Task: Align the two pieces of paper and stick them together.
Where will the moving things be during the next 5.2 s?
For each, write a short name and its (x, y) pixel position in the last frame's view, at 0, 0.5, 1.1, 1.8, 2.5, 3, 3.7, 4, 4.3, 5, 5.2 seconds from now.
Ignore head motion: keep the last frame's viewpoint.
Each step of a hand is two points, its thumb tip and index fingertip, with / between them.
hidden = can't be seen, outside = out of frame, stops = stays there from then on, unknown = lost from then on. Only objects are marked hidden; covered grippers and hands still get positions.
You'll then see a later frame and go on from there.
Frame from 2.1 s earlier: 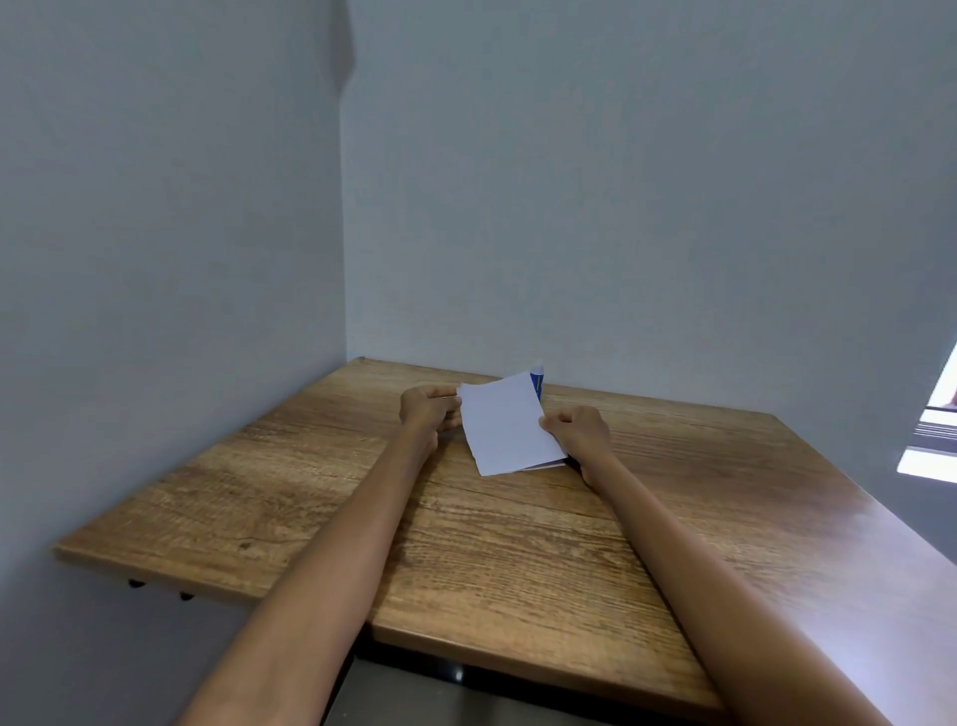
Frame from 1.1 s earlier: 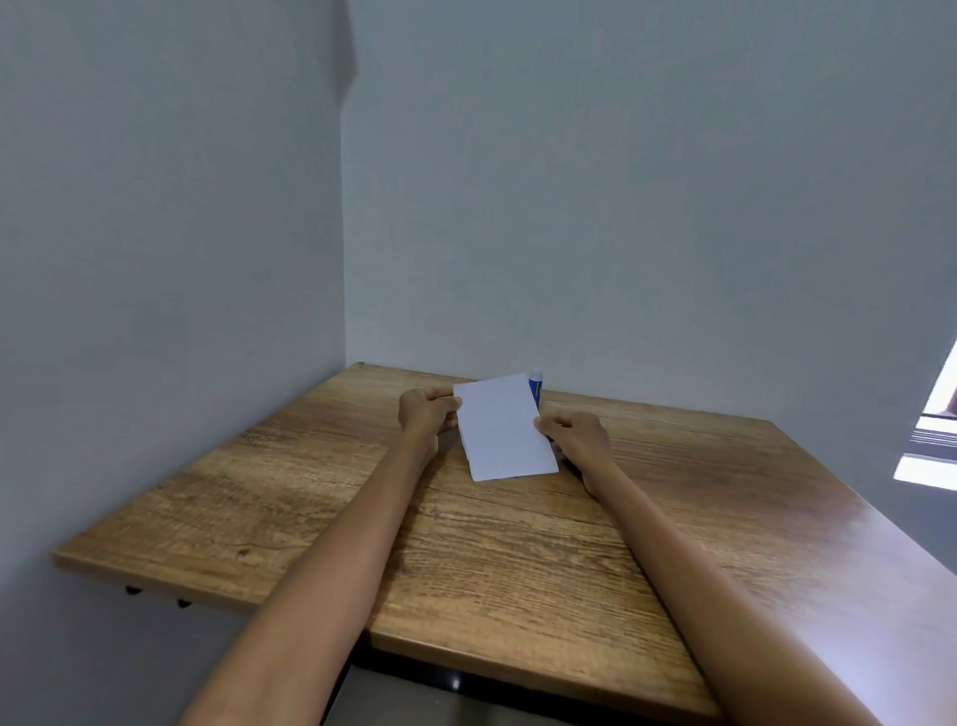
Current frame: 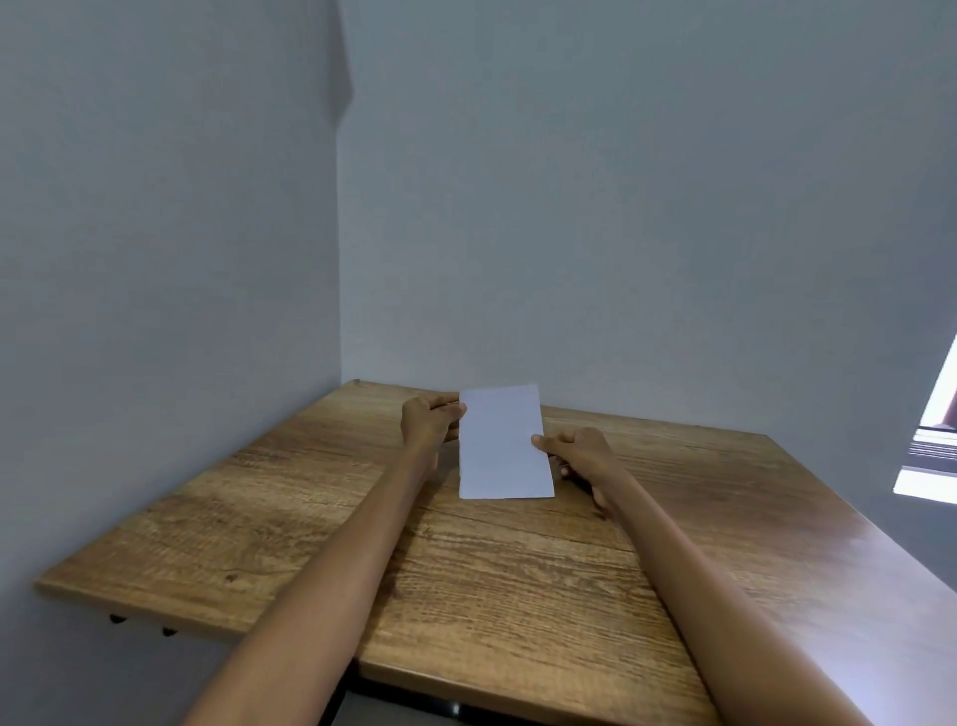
white paper sheets: (504, 443) (537, 404) (526, 365) (514, 366) (540, 355) (547, 395) (546, 400) (542, 409) (514, 390) (534, 411) (523, 385)
left hand: (462, 408)/(461, 399) (501, 440)/(495, 442) (506, 413)/(506, 423) (493, 412)/(493, 413) (526, 410)/(527, 414) (535, 448)/(526, 432) (534, 454)/(525, 435) (525, 455)/(515, 437) (501, 434)/(492, 415) (501, 448)/(504, 441) (466, 374)/(481, 389)
right hand: (534, 438)/(545, 454) (567, 400)/(569, 405) (507, 429)/(505, 434) (596, 401)/(590, 400) (538, 412)/(538, 427) (587, 398)/(580, 403) (582, 404)/(571, 415) (617, 395)/(607, 394) (607, 389)/(587, 406) (594, 410)/(591, 412) (569, 424)/(568, 428)

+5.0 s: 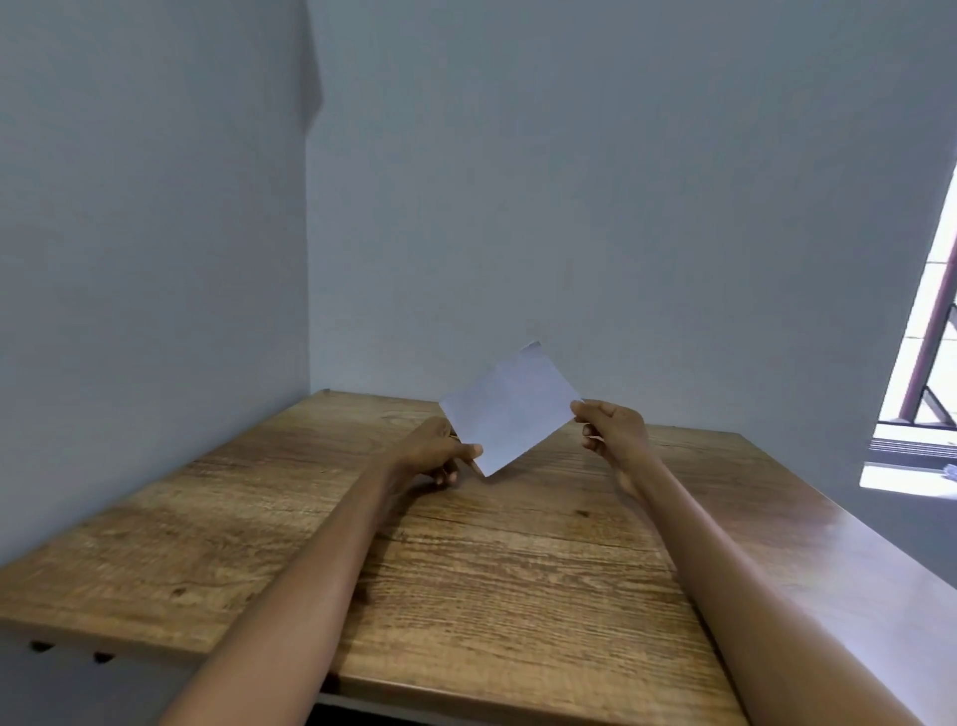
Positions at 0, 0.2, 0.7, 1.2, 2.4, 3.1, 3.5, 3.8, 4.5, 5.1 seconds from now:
white paper sheets: (511, 409) (499, 382) (480, 373) (494, 396) (496, 410) (507, 353) (496, 375) (512, 383) (516, 386) (519, 379)
left hand: (479, 447)/(481, 440) (440, 370)/(457, 387) (492, 428)/(494, 426) (510, 448)/(508, 444) (497, 464)/(493, 467) (483, 394)/(484, 402) (501, 424)/(494, 418) (517, 433)/(507, 420) (517, 438)/(503, 424) (520, 446)/(510, 435)
right hand: (571, 405)/(569, 408) (547, 420)/(546, 425) (494, 429)/(497, 434) (558, 397)/(551, 408) (538, 412)/(531, 429) (508, 411)/(507, 424) (506, 413)/(514, 443) (549, 393)/(547, 394) (539, 395)/(529, 412) (516, 414)/(532, 432)

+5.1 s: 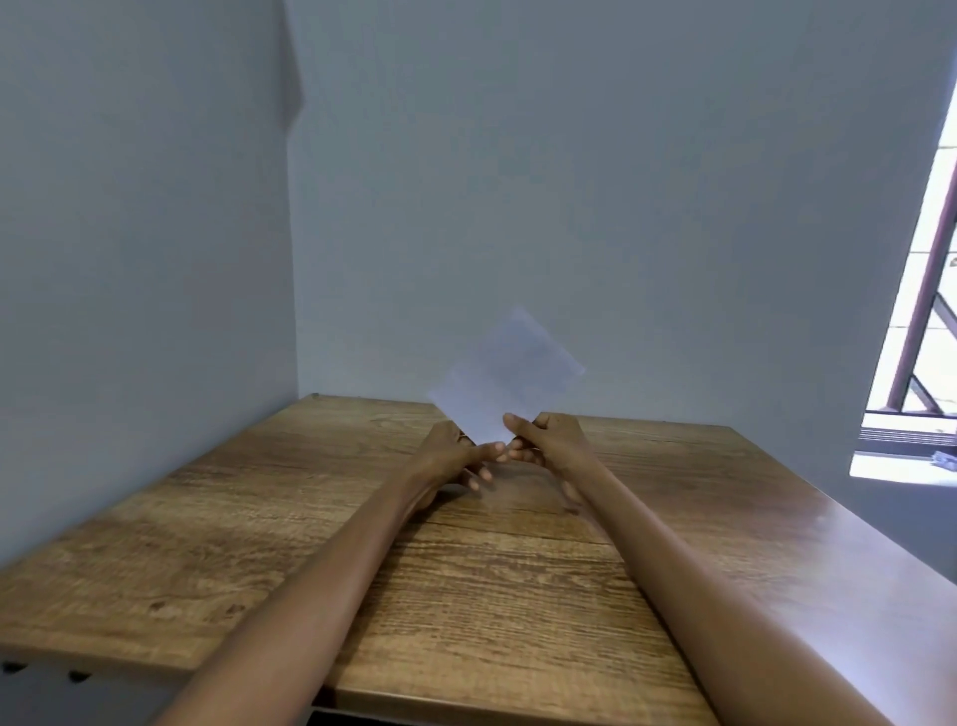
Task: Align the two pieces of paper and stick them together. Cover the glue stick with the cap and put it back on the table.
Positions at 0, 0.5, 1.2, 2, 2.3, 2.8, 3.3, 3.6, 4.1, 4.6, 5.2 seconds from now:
white paper sheets: (507, 379) (504, 411) (503, 446) (523, 410) (500, 384) (494, 380) (496, 387) (498, 396) (474, 421) (498, 413) (626, 444)
left hand: (509, 447)/(499, 436) (437, 422)/(459, 424) (482, 431)/(480, 437) (495, 440)/(491, 444) (474, 429)/(469, 436) (479, 428)/(476, 432) (482, 438)/(478, 439) (474, 415)/(471, 436) (427, 411)/(423, 416) (444, 391)/(465, 418) (594, 452)/(570, 430)
right hand: (505, 415)/(520, 432) (520, 432)/(523, 449) (530, 401)/(522, 432) (541, 399)/(539, 412) (498, 426)/(504, 427) (537, 417)/(529, 426) (523, 416)/(522, 427) (538, 421)/(530, 434) (522, 441)/(520, 453) (538, 439)/(533, 450) (659, 448)/(659, 432)

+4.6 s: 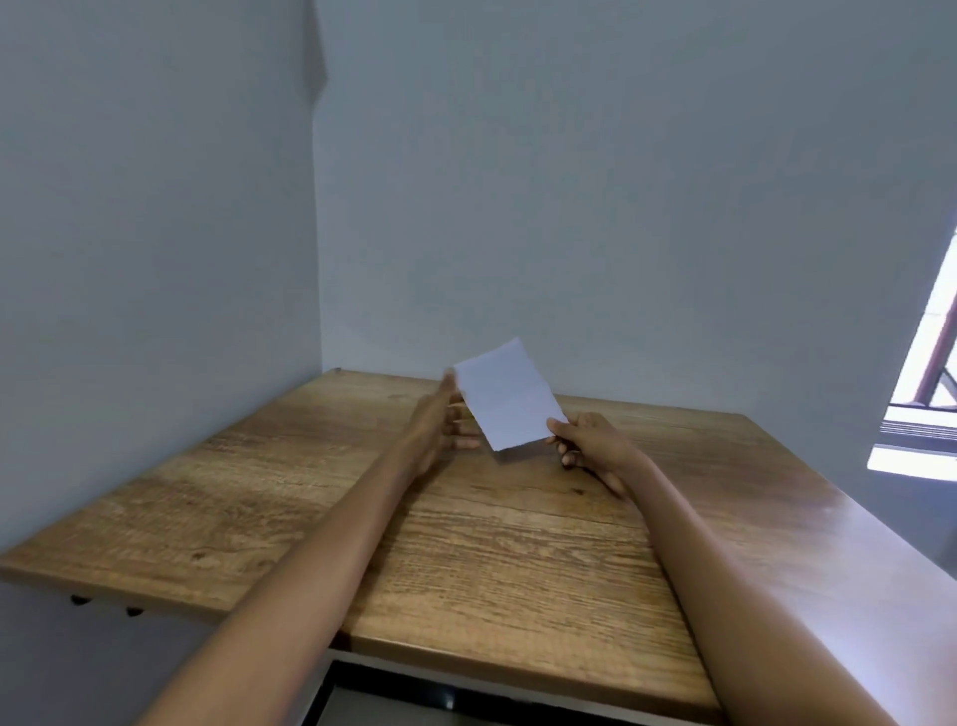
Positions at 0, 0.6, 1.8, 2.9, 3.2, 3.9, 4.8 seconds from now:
white paper sheets: (510, 395) (632, 431) (618, 433) stops
blue glue stick: hidden (511, 394) (509, 394) (478, 362) (475, 361) (477, 363) (482, 367)
left hand: (459, 372)/(479, 398) (604, 435)/(582, 413) (487, 395)/(488, 389) (485, 360)/(495, 356) (482, 359)/(492, 356) (483, 360)/(491, 352) (489, 366)/(497, 357)
right hand: (549, 421)/(543, 431) (669, 434)/(671, 418) (505, 405)/(513, 399) (461, 388)/(470, 383) (464, 385)/(478, 391) (462, 390)/(467, 383) (466, 391)/(478, 387)

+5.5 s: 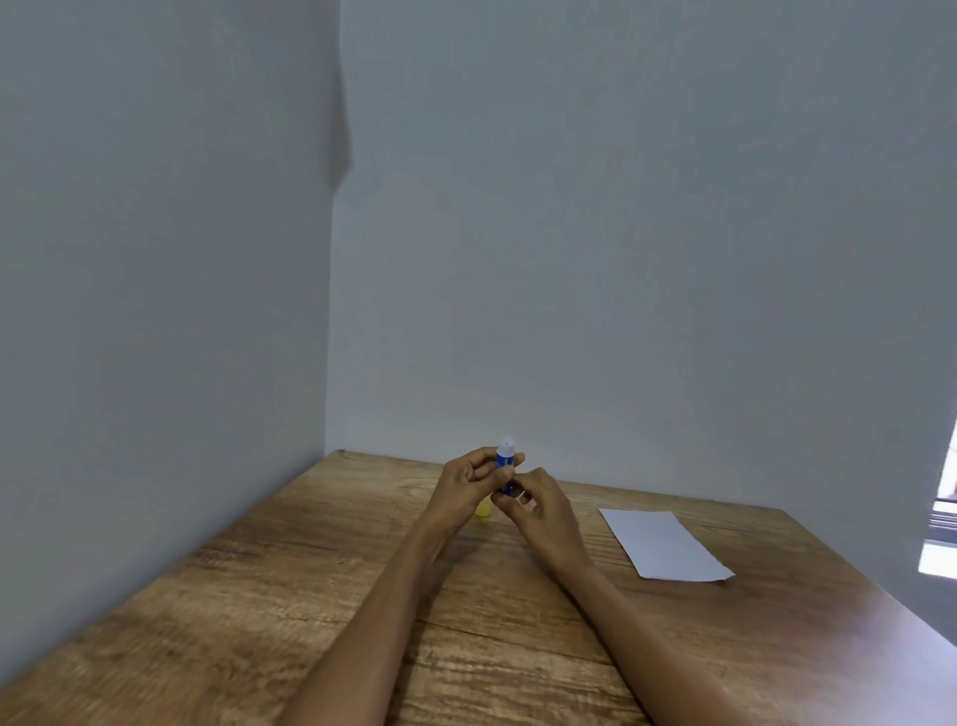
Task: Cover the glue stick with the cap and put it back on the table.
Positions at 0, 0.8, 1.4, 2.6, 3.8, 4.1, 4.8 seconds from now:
blue glue stick: (505, 467) (493, 469) (462, 474) (493, 496) (493, 480) (506, 476) (533, 501)
yellow glue stick cap: (484, 509) (484, 509) hidden (505, 463) (500, 461) (507, 448) (536, 476)
left hand: (512, 469)/(518, 454) (503, 466)/(506, 456) (474, 464)/(470, 461) (507, 491)/(505, 476) (499, 479)/(501, 467) (509, 469)/(517, 458) (519, 471)/(554, 495)
right hand: (493, 492)/(495, 488) (484, 508)/(500, 486) (480, 496)/(483, 499) (507, 459)/(504, 451) (504, 467)/(504, 459) (504, 490)/(498, 473) (515, 523)/(521, 502)

